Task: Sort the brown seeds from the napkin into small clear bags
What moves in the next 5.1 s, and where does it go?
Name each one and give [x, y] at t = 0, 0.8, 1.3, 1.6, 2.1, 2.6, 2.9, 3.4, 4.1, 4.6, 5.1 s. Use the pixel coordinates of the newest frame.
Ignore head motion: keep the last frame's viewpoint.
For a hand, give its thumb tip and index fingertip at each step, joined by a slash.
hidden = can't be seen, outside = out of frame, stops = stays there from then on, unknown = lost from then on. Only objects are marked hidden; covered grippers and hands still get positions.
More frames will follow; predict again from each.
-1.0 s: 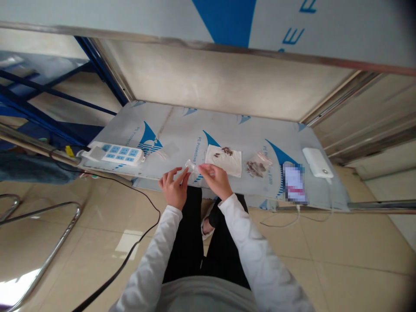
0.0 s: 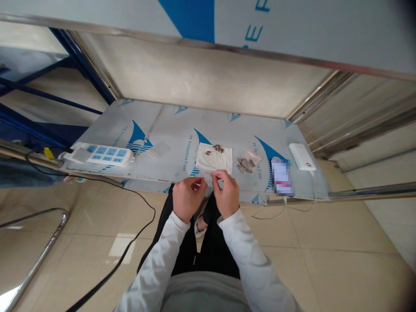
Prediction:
small clear zip bag: [208, 182] [202, 184] [201, 178] [193, 184] [190, 182] [198, 184] [193, 182] [188, 182] [185, 182] [183, 182] [198, 180]
brown seeds: [218, 148] [218, 148] [218, 148] [218, 148] [218, 148] [218, 148] [218, 148] [218, 148] [218, 148] [218, 148] [210, 146]
left hand: [204, 181]/[205, 182] [198, 179]/[196, 182] [207, 183]/[203, 175] [201, 183]/[196, 178] [199, 182]/[194, 176] [206, 185]/[204, 176] [203, 182]/[199, 175] [199, 181]/[193, 175] [196, 181]/[190, 175] [193, 180]/[188, 175] [207, 180]/[205, 173]
right hand: [215, 178]/[210, 175] [211, 185]/[206, 181] [210, 171]/[209, 171] [209, 153]/[208, 150] [209, 152]/[207, 152] [199, 184]/[196, 175] [199, 177]/[197, 168] [221, 152]/[219, 149] [224, 150]/[221, 149] [224, 148]/[222, 147] [201, 177]/[200, 171]

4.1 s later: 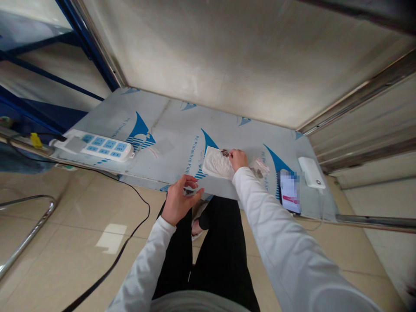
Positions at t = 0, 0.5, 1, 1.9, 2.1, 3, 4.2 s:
small clear zip bag: [190, 190] [187, 189] [205, 189] [200, 188] [203, 189] [224, 208] [229, 208]
left hand: [201, 190]/[196, 182] [199, 189]/[193, 182] [215, 191]/[213, 183] [211, 189]/[206, 182] [214, 191]/[209, 182] [219, 201]/[217, 197] [226, 204]/[223, 203]
right hand: [232, 156]/[228, 154] [232, 153]/[230, 152] [210, 187]/[209, 180] [225, 156]/[225, 156] [219, 166]/[220, 166] [230, 207]/[233, 188] [234, 205]/[232, 207]

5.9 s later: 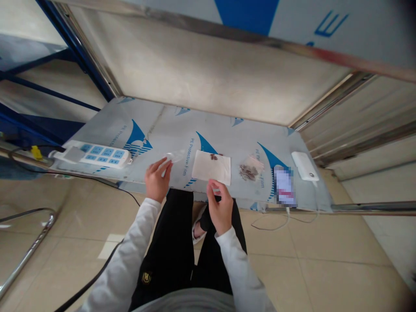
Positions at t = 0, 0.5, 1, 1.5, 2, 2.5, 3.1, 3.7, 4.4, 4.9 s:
small clear zip bag: [173, 159] [210, 196] [210, 204] [212, 211] [199, 205] [198, 194] [196, 186] [191, 186] [201, 189] [201, 192]
left hand: [172, 166]/[173, 162] [201, 198]/[201, 196] [206, 205]/[207, 204] [218, 224]/[216, 204] [208, 208]/[200, 197] [208, 195]/[201, 187] [206, 185]/[200, 180] [202, 184]/[196, 179] [208, 190]/[208, 182] [207, 193]/[210, 185]
right hand: [208, 187]/[210, 180] [208, 195]/[211, 189] [214, 200]/[211, 197] [214, 209]/[208, 211] [224, 154]/[222, 153] [218, 156]/[217, 154] [217, 158]/[216, 157] [217, 159]/[215, 160] [203, 190]/[196, 190] [201, 192]/[197, 193]

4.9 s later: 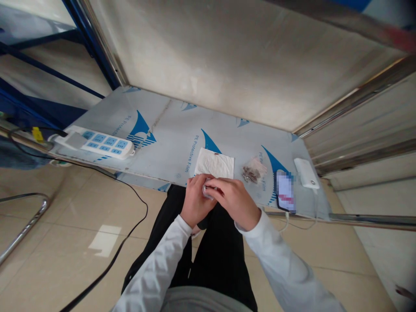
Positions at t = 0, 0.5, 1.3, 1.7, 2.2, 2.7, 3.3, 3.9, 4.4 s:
small clear zip bag: [207, 190] [201, 188] [207, 191] [217, 199] [223, 204] [221, 202] [223, 211] [256, 169] hidden
bunch of clear seed bags: hidden hidden hidden hidden hidden hidden hidden [252, 171] [246, 163]
left hand: [212, 192]/[215, 184] [211, 187]/[207, 180] [215, 192]/[212, 185] [224, 204]/[218, 187] [220, 195]/[218, 196] [224, 198]/[223, 196] [223, 197]/[220, 211] [200, 184]/[210, 198] [197, 183]/[207, 197]
right hand: [207, 190]/[203, 191] [218, 166]/[213, 164] [210, 189]/[209, 186] [227, 198]/[224, 200] [228, 197]/[224, 197] [230, 197]/[229, 202] [228, 204]/[228, 206] [259, 165]/[262, 165] unknown

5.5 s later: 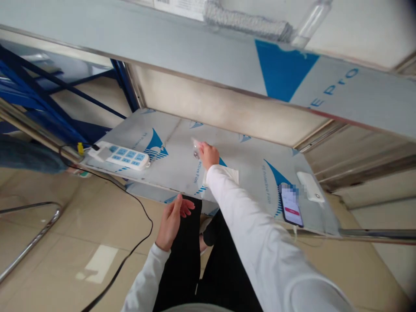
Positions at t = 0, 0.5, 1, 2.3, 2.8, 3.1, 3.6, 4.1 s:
bunch of clear seed bags: [198, 149] [183, 159] stops
small clear zip bag: hidden hidden [178, 164] [218, 190] [217, 202] [219, 205] [219, 209] [219, 211]
left hand: [183, 194]/[193, 206] [181, 195]/[185, 200] [185, 170]/[186, 165] [222, 191]/[221, 193] [218, 200]/[216, 199] [221, 200]/[219, 199] [219, 202]/[218, 201] [217, 205]/[215, 204]
right hand: [201, 150]/[200, 148] [188, 175]/[189, 168] [216, 223]/[212, 217] [220, 194]/[217, 185] [218, 204]/[217, 194] [219, 203]/[216, 195] [221, 203]/[212, 199] [224, 205]/[222, 203]

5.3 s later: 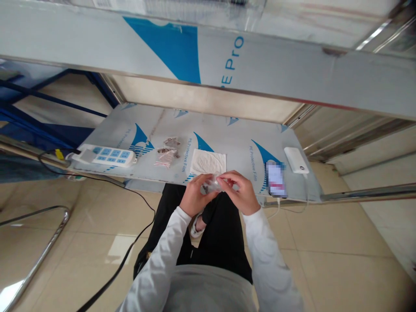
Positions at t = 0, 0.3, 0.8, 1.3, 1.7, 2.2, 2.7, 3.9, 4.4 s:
small clear zip bag: [213, 185] [223, 188] [227, 173] [215, 161] [210, 161] [225, 156] [242, 159] [237, 160] [237, 160]
small clear zip bag: hidden hidden hidden hidden hidden hidden [164, 159] [197, 192] [203, 196]
left hand: [217, 191]/[215, 177] [224, 197]/[224, 183] [216, 200]/[210, 187] [194, 194]/[192, 189] [191, 196]/[189, 192] [174, 185]/[173, 187] [165, 165]/[165, 157] [201, 195]/[200, 200] [200, 201]/[200, 207]
right hand: [219, 182]/[217, 177] [226, 201]/[216, 172] [226, 170]/[222, 166] [213, 167]/[213, 161] [210, 165]/[209, 161] [218, 162]/[224, 151] [236, 163]/[248, 154] [202, 202]/[198, 199] [217, 202]/[216, 197]

